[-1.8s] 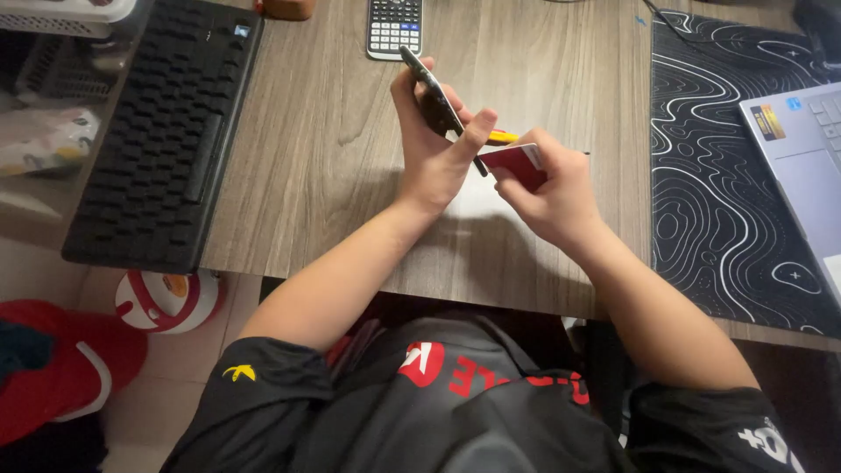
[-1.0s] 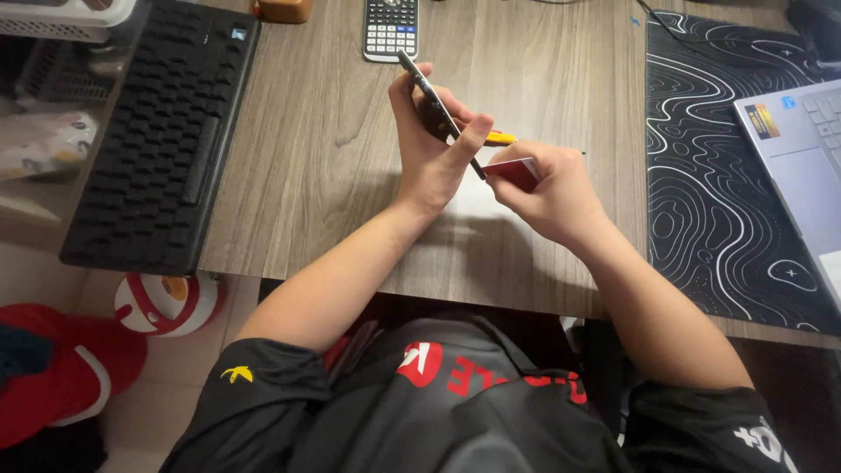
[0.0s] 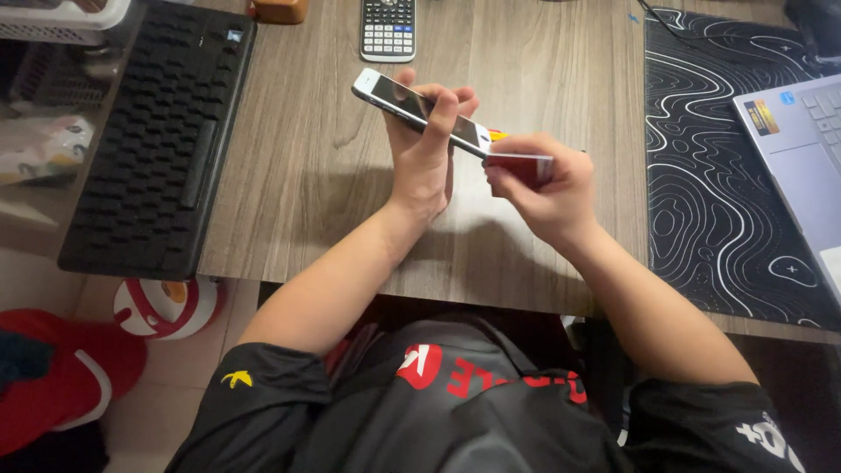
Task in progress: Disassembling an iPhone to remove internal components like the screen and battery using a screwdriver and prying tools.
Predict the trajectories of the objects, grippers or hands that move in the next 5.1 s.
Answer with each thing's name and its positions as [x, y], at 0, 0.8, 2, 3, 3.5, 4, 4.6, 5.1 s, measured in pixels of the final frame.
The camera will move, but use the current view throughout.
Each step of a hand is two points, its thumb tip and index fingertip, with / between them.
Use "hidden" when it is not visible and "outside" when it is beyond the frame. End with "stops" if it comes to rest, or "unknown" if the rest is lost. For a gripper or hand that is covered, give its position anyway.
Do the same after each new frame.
white iPhone: [420, 113] [456, 96] [469, 86] [445, 88] [440, 88] [436, 92] [429, 89] [455, 98]
red and white plastic card: [519, 168] [559, 164] [547, 172] [533, 157] [527, 158] [525, 160] [553, 151] [546, 167]
left hand: [447, 96]/[414, 73] [504, 143]/[483, 72] [518, 165]/[488, 77] [506, 137]/[449, 83] [503, 137]/[446, 89] [501, 134]/[444, 91] [488, 126]/[439, 60] [505, 163]/[474, 61]
right hand: [488, 168]/[494, 156] [522, 171]/[527, 150] [516, 182]/[514, 168] [512, 147]/[508, 145] [513, 143]/[510, 144] [515, 140]/[508, 144] [529, 149]/[526, 141] [521, 177]/[515, 170]

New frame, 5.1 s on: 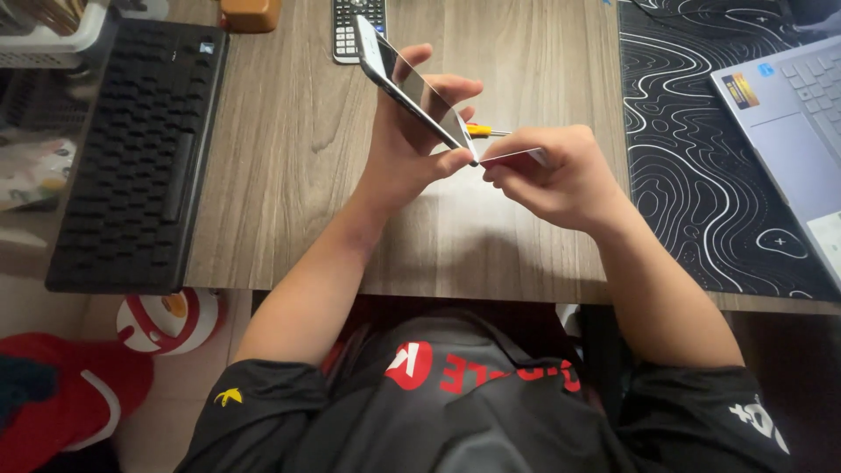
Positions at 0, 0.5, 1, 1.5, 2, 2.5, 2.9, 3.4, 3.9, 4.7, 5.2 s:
white iPhone: [415, 95] [415, 102] [396, 105] [397, 101] [394, 97] [411, 97] [396, 98] [405, 101] [404, 107] [412, 111] [389, 114]
red and white plastic card: [516, 158] [514, 160] [495, 161] [498, 166] [507, 168] [513, 172] [506, 163] [503, 167] [499, 166] stops
left hand: [471, 156]/[432, 56] [479, 154]/[424, 71] [467, 142]/[401, 86] [457, 124]/[405, 81] [446, 130]/[417, 70] [463, 143]/[430, 70] [468, 138]/[409, 80] [477, 141]/[413, 89] [464, 133]/[412, 103] [468, 132]/[420, 107] [429, 129]/[400, 96]
right hand: [493, 169]/[485, 163] [497, 159]/[488, 153] [495, 142]/[479, 144] [499, 140]/[475, 138] [487, 152]/[477, 152] [487, 168]/[479, 161] [493, 152]/[480, 148] [499, 148]/[480, 148] [498, 143]/[478, 138] [491, 142]/[492, 161] [494, 142]/[490, 152]

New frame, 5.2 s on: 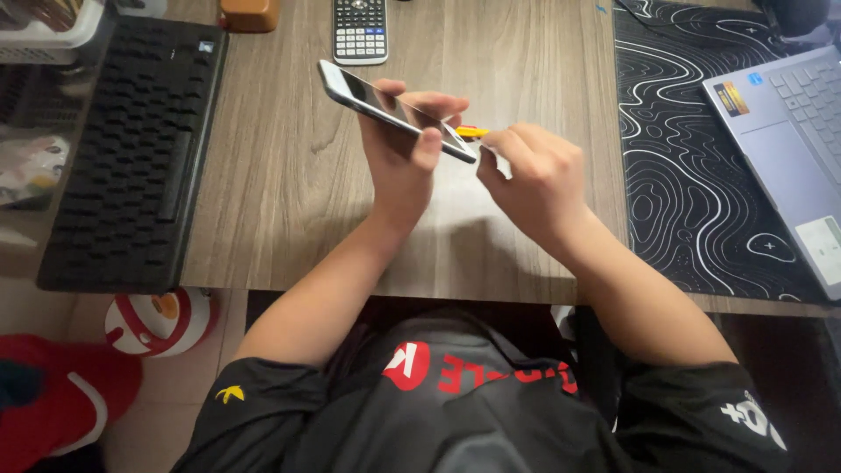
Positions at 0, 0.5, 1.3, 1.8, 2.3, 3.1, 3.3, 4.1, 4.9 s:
white iPhone: [396, 113] [386, 104] [407, 106] [408, 104] [412, 107] [441, 106] [448, 112] [440, 104] [383, 101]
red and white plastic card: [501, 162] [500, 174] [481, 173] [478, 170] [474, 158] [505, 139] [502, 140] [501, 139] [468, 195]
left hand: [436, 128]/[406, 96] [415, 111]/[399, 86] [402, 102]/[431, 94] [402, 98]/[435, 92] [392, 95]/[443, 101] [425, 107]/[450, 99] [433, 117]/[452, 95] [414, 91]/[464, 109] [335, 77]/[394, 69]
right hand: [497, 143]/[492, 153] [495, 149]/[491, 163] [488, 145]/[483, 159] [489, 144]/[479, 157] [502, 138]/[484, 152] [496, 139]/[471, 154] [496, 143]/[470, 161] [492, 136]/[480, 142] [453, 173]/[444, 155]

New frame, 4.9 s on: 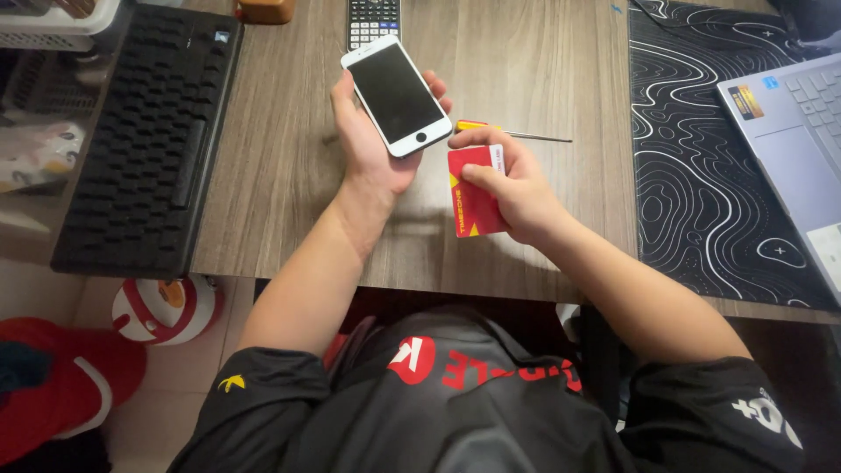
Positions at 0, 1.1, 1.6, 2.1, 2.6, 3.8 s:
white iPhone: [397, 95] [390, 102] [394, 107] [398, 107] [409, 113] [402, 111]
red and white plastic card: [478, 191] [483, 184] [481, 185] [476, 192] [467, 199] [501, 161]
left hand: [350, 70]/[409, 63] [368, 94]/[424, 86] [362, 89]/[428, 90] [357, 88]/[424, 84] [367, 86]/[439, 98] [394, 109]/[439, 100]
right hand: [464, 168]/[455, 150] [471, 161]/[461, 146] [468, 160]/[455, 141] [463, 170]/[453, 147] [453, 174]/[447, 150] [491, 134]/[491, 122]

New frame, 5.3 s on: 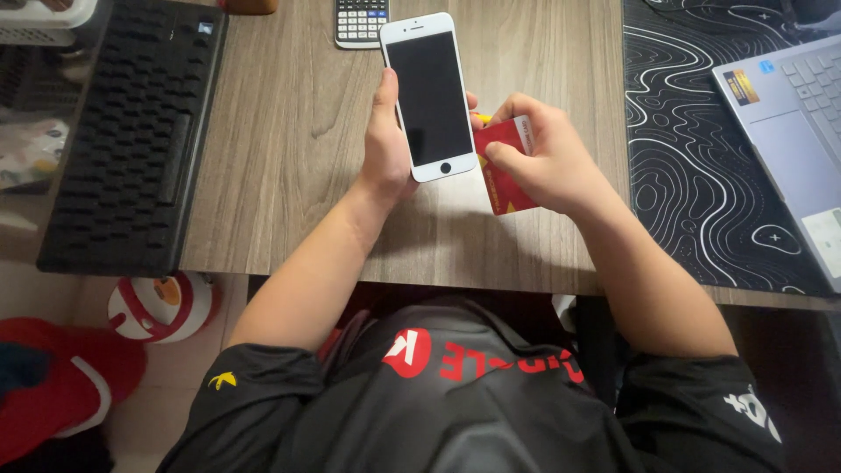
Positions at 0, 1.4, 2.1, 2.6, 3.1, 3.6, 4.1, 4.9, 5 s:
white iPhone: [428, 97] [421, 101] [438, 112] [426, 98] [415, 93] [414, 95] [429, 103] [430, 104] [436, 105]
left hand: [389, 70]/[463, 82] [381, 72]/[456, 87] [404, 77]/[468, 109] [384, 63]/[461, 82] [372, 60]/[455, 78] [373, 67]/[450, 80] [392, 68]/[466, 100] [394, 67]/[464, 94] [402, 70]/[470, 92]
right hand: [495, 146]/[497, 138] [478, 142]/[492, 142] [490, 136]/[501, 134] [488, 141]/[503, 141] [483, 157]/[490, 152] [477, 151]/[487, 150] [481, 143]/[495, 143] stops

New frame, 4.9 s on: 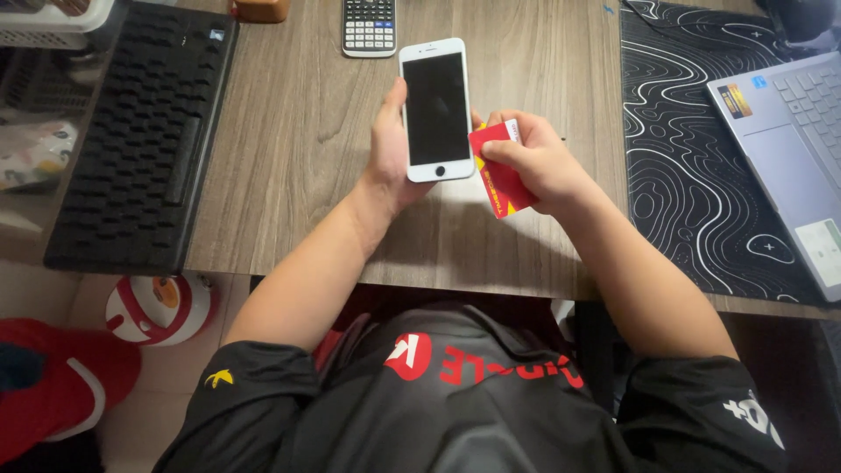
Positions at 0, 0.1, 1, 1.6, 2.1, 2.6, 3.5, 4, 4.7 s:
white iPhone: [436, 110] [442, 112] [408, 106] [410, 114] [401, 106] [386, 106] [431, 86] [441, 87] [448, 102]
red and white plastic card: [505, 168] [501, 168] [450, 161] [444, 156] [451, 175] [451, 171] [492, 157] [501, 136] [498, 135]
left hand: [402, 74]/[469, 102] [410, 77]/[475, 100] [371, 69]/[431, 90] [376, 81]/[425, 103] [375, 78]/[406, 91] [385, 86]/[399, 95] [404, 74]/[458, 83] [412, 74]/[475, 98] [444, 104]/[450, 99]
right hand: [483, 146]/[496, 146] [482, 146]/[501, 150] [479, 140]/[464, 156] [464, 139]/[449, 137] [463, 162]/[444, 156] [466, 161]/[446, 147] [492, 126]/[477, 124] [486, 131]/[478, 127] [493, 142]/[485, 143]

